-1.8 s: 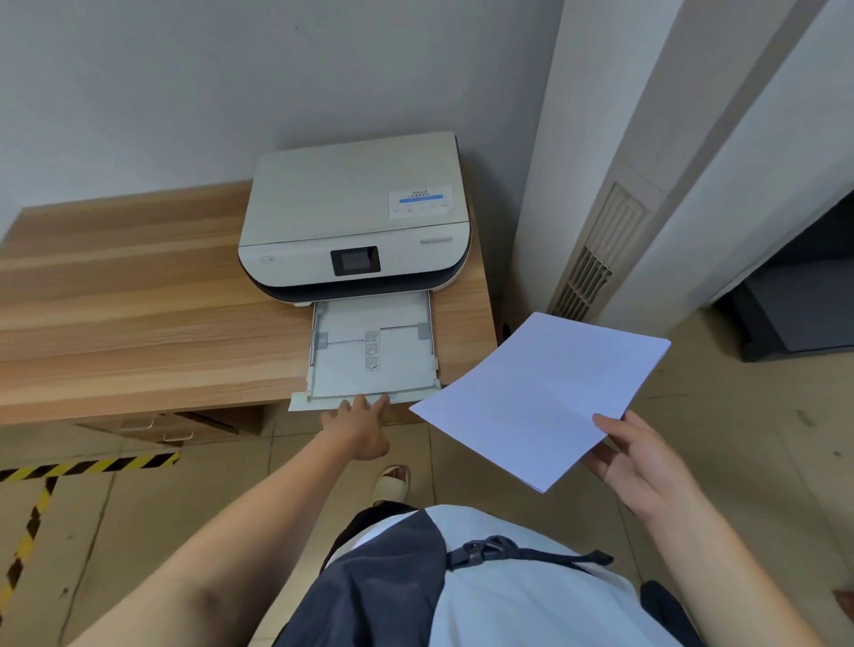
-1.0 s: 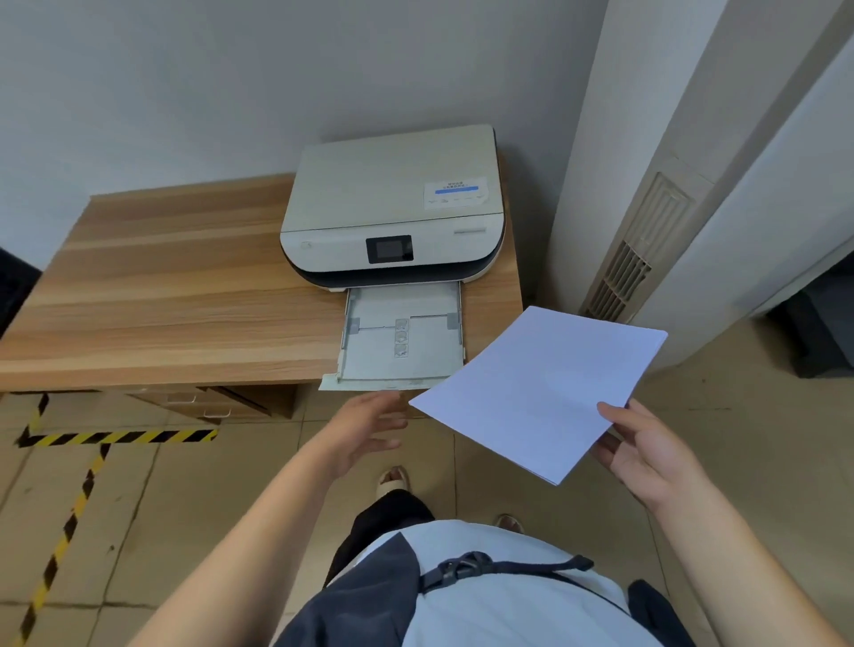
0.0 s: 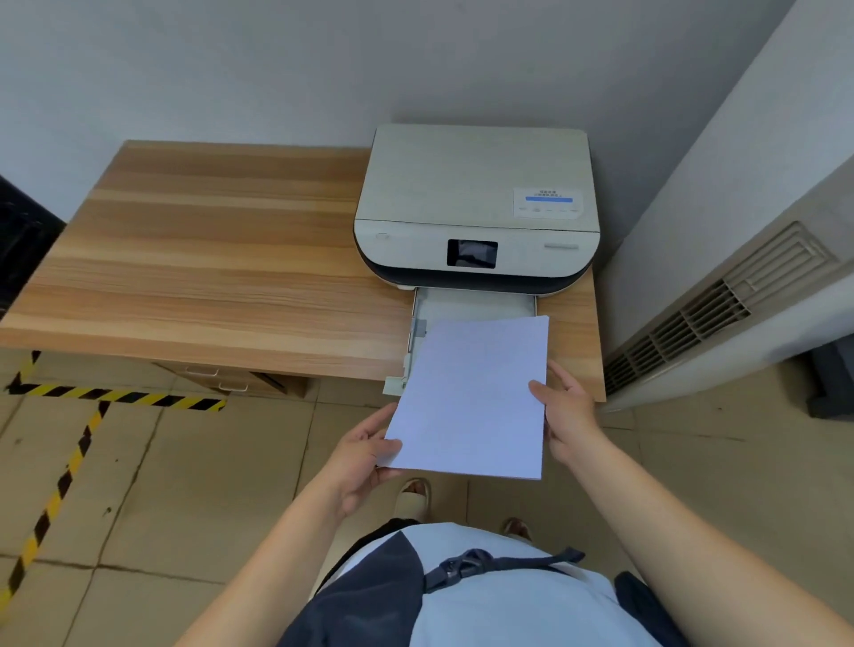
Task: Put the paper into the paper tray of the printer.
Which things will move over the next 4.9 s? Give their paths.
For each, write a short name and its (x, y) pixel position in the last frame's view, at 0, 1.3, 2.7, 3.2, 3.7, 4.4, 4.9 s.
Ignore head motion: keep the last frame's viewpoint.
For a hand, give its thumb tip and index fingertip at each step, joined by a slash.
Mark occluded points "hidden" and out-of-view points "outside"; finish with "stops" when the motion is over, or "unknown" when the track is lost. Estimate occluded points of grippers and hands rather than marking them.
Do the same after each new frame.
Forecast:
stack of white paper: (474, 394) (471, 395) (472, 392) (473, 368) (471, 359) (472, 345) (471, 335)
left hand: (402, 451)/(404, 407) (416, 459)/(406, 419) (414, 461)/(412, 414) (417, 429)/(414, 392) (414, 438)/(412, 399) (413, 406)/(407, 373) (414, 387)/(408, 356)
right hand: (531, 385)/(544, 359) (535, 446)/(530, 420) (533, 467)/(531, 436) (536, 442)/(532, 408) (535, 441)/(531, 413) (534, 410)/(529, 383) (529, 395)/(529, 367)

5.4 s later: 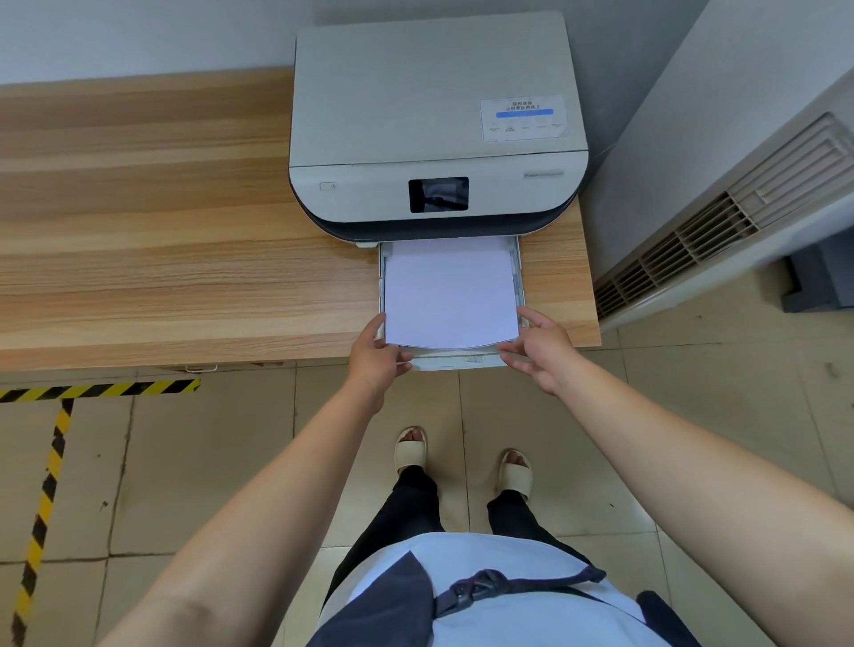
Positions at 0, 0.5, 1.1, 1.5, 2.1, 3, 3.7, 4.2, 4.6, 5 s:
left hand: (394, 356)/(382, 318) (386, 346)/(381, 316) (435, 387)/(432, 358) (434, 387)/(426, 351) (428, 395)/(431, 351) (407, 396)/(390, 352) (355, 377)/(362, 370) (352, 360)/(367, 361) (357, 280)/(373, 289) (365, 268)/(386, 275)
right hand: (520, 350)/(516, 311) (519, 355)/(522, 320) (503, 379)/(497, 345) (505, 382)/(500, 345) (501, 395)/(493, 343) (508, 394)/(515, 345) (534, 381)/(536, 376) (525, 345)/(536, 342) (534, 295)/(535, 281) (532, 296)/(517, 277)

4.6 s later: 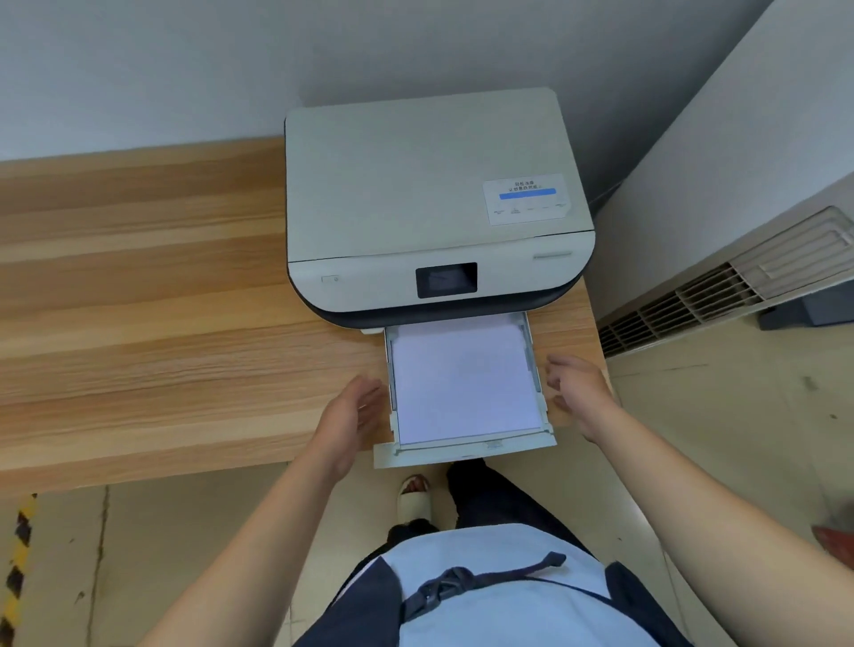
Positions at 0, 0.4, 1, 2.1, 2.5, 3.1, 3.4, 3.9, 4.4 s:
gray printer paper tray: (464, 388) (464, 388) (464, 388) (464, 388) (467, 387) (459, 341) (443, 326) hidden hidden
left hand: (369, 377)/(386, 383) (377, 364)/(398, 368) (377, 351)/(395, 365) (363, 453)/(375, 462) (368, 442)/(377, 453) (362, 348)/(369, 371) (352, 307)/(372, 335) (369, 307)/(379, 333) (365, 326)/(376, 341)
right hand: (554, 380)/(550, 359) (551, 380)/(533, 359) (546, 380)/(529, 364) (571, 441)/(567, 438) (557, 418)/(557, 413) (547, 329)/(535, 346) (559, 295)/(523, 311) (568, 269)/(519, 304) (558, 277)/(510, 310)

